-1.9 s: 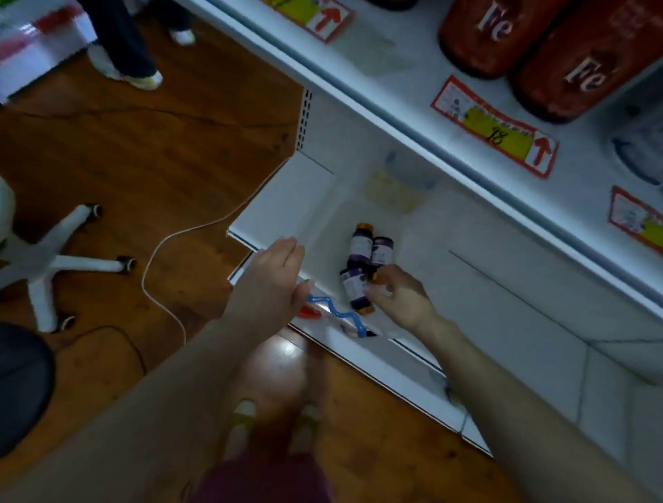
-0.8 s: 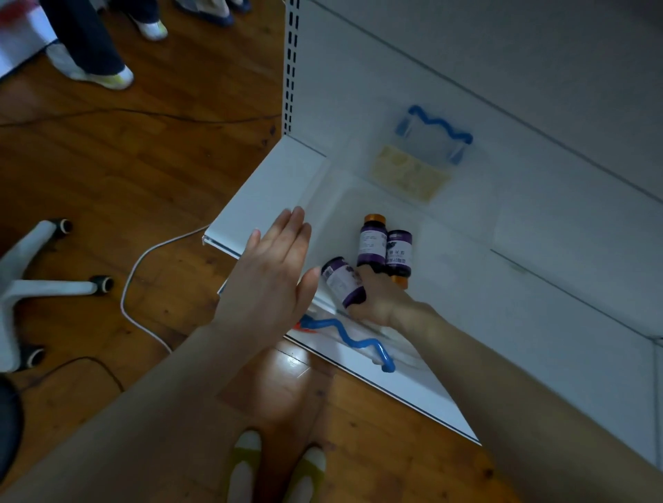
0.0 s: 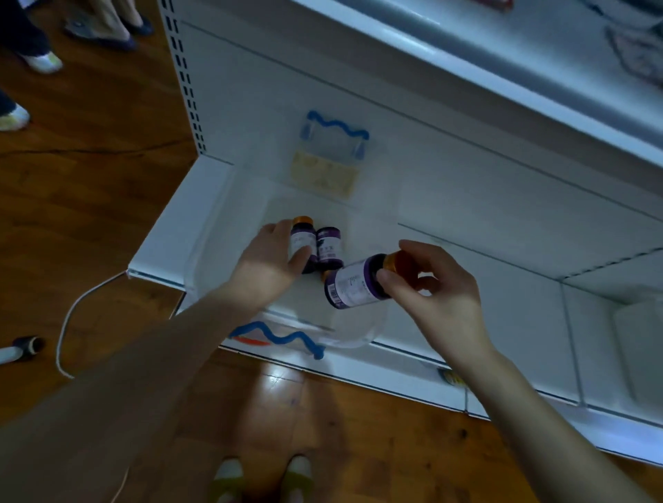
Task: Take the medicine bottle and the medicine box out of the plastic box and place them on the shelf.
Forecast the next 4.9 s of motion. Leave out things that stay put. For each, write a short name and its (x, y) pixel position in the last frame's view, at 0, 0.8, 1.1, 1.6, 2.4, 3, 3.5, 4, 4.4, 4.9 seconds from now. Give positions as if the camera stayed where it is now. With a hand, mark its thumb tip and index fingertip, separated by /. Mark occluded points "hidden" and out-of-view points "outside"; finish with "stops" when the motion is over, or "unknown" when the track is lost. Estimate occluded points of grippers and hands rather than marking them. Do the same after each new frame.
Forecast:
purple medicine bottle with orange cap: (365, 281) (370, 273) (367, 276) (391, 306) hidden hidden hidden hidden outside outside
purple medicine bottle with orange cap: (302, 243) (307, 241) (307, 236) (323, 232) hidden hidden hidden hidden hidden outside
left hand: (309, 240)/(286, 218) (322, 258)/(299, 229) (316, 254)/(302, 221) (347, 267)/(307, 200) unknown
right hand: (378, 270)/(393, 241) (369, 272)/(390, 243) (368, 275)/(386, 247) (402, 305)/(421, 261) unknown

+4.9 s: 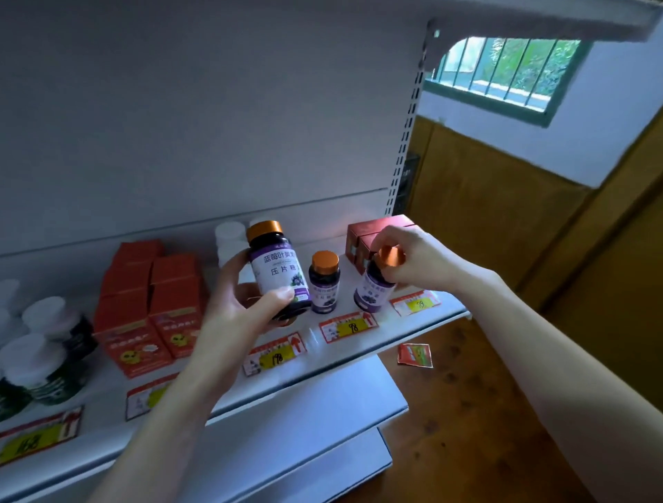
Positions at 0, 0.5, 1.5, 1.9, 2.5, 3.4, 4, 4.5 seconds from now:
purple medicine bottle with orange cap: (377, 282) (353, 274) stops
purple medicine bottle with orange cap: (278, 271) (296, 272) (315, 273) (345, 266) (330, 208) (317, 247) (314, 248) hidden
left hand: (291, 295)/(266, 241) (322, 290)/(278, 251) (341, 300)/(298, 271) (359, 284)/(339, 263) (359, 360)/(327, 342) (357, 372)/(325, 341) (357, 371)/(326, 340) (344, 383)/(319, 350)
right hand: (386, 271)/(371, 251) (359, 261)/(338, 239) (333, 223)/(320, 214) (327, 228)/(320, 231) (330, 185)/(326, 172) (314, 245)/(306, 243) (310, 243)/(303, 241) (267, 217)/(261, 216)

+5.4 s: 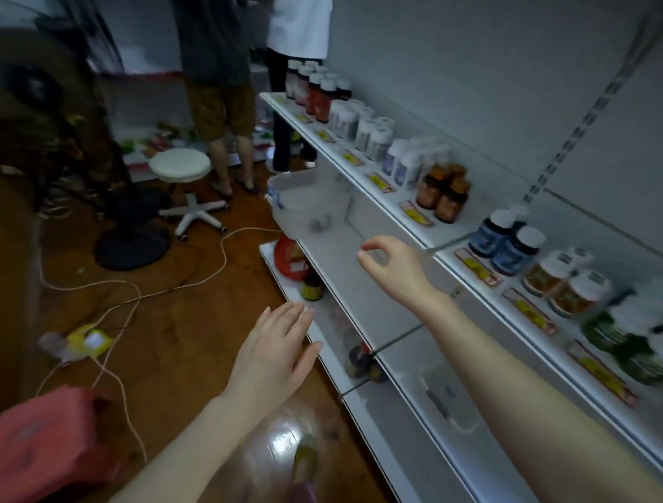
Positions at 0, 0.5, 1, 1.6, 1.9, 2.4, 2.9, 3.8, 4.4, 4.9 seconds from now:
purple medicine bottle with orange cap: hidden (319, 222) (319, 222) (319, 222) (319, 222) (323, 219) (300, 197) (286, 161) (348, 206) (513, 393)
left hand: (321, 335)/(309, 320) (265, 225)/(259, 224) (240, 184)/(240, 183) (259, 173)/(260, 173) (273, 183)/(275, 179) (278, 185)/(282, 183) (277, 184)/(280, 184) (280, 161)/(282, 175) (324, 215)/(347, 224) (480, 366)/(486, 414)
right hand: (362, 252)/(364, 247) (298, 195)/(302, 194) (281, 172)/(286, 174) (293, 181)/(299, 184) (299, 201)/(310, 203) (312, 221)/(331, 221) (298, 201)/(305, 200) (291, 156)/(304, 155) (384, 198)/(382, 198) (595, 403)/(596, 414)

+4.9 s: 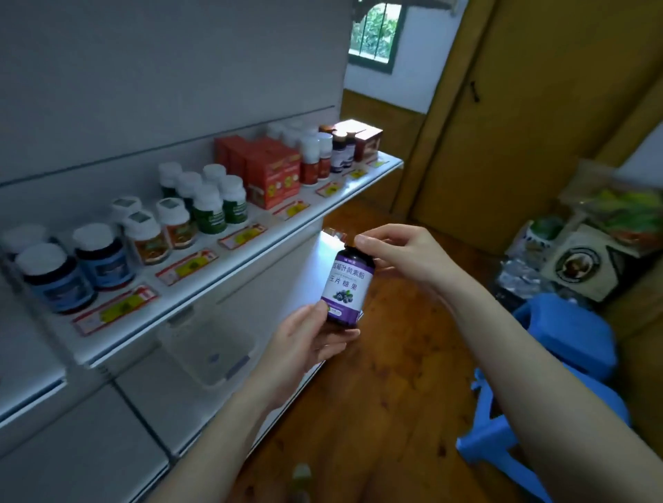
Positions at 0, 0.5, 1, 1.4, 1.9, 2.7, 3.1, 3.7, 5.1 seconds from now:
purple medicine bottle with orange cap: (349, 283) (399, 164) (388, 118) (364, 99) (345, 114) (334, 130) stops
left hand: (326, 304)/(346, 306) (367, 212)/(354, 199) (363, 212)/(350, 192) (364, 190)/(346, 180) (361, 193)/(344, 179) (361, 193)/(347, 168) (361, 194)/(344, 171) (372, 174)/(352, 169) (388, 133)/(366, 128)
right hand: (352, 238)/(353, 241) (404, 146)/(404, 138) (394, 106)/(392, 97) (369, 88)/(365, 81) (348, 103)/(342, 96) (337, 127)/(333, 123) (338, 126)/(332, 122) (341, 101)/(331, 96) (377, 112)/(369, 108)

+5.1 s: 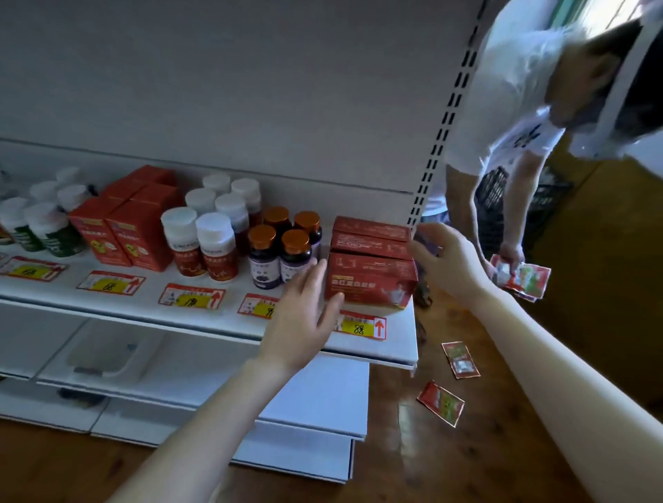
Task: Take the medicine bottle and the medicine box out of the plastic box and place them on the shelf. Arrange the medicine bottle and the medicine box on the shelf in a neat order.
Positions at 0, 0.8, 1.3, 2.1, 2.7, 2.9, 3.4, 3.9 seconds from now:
left hand: (342, 290)/(324, 253) (346, 278)/(336, 237) (360, 266)/(341, 227) (356, 238)/(352, 225) (356, 239)/(352, 226) (356, 240)/(351, 227) (355, 240)/(351, 226) (359, 236)/(353, 218)
right hand: (407, 239)/(412, 224) (388, 288)/(397, 241) (387, 293)/(400, 228) (386, 294)/(398, 234) (385, 294)/(397, 234) (384, 295)/(397, 234) (386, 296)/(399, 232) (388, 299)/(401, 231)

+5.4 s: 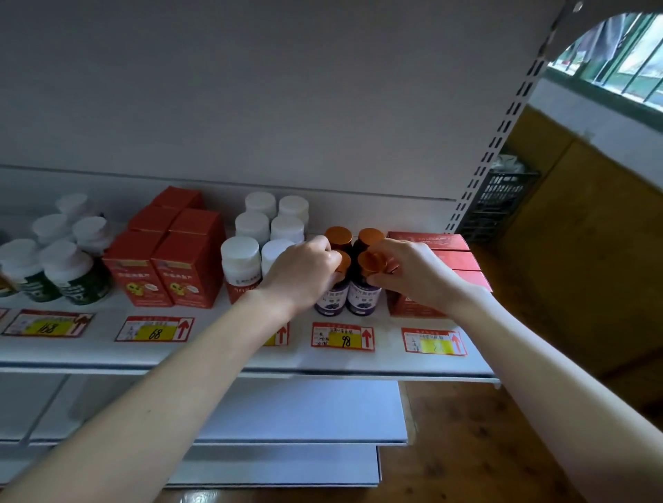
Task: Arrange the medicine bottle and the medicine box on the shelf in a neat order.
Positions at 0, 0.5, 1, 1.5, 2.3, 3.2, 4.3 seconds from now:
purple medicine bottle with orange cap: (339, 240) (339, 240) (339, 239) (339, 238) hidden (283, 222) (283, 222)
white bottle with red label: (241, 267) (241, 267) (241, 267) (241, 267) (245, 277) (252, 277) (252, 276)
white bottle with red label: (276, 256) (276, 256) (276, 256) (276, 256) (280, 276) (286, 278) (289, 278)
left hand: (332, 263)/(330, 259) (346, 253)/(335, 243) (346, 239)/(343, 232) (345, 228)/(343, 223) (254, 263)/(246, 238) (255, 262)/(260, 237) (267, 188)/(258, 180)
right hand: (368, 279)/(364, 255) (369, 259)/(369, 240) (359, 237)/(364, 229) (360, 234)/(364, 234) (261, 265)/(274, 231) (263, 261)/(278, 237) (281, 198)/(298, 188)

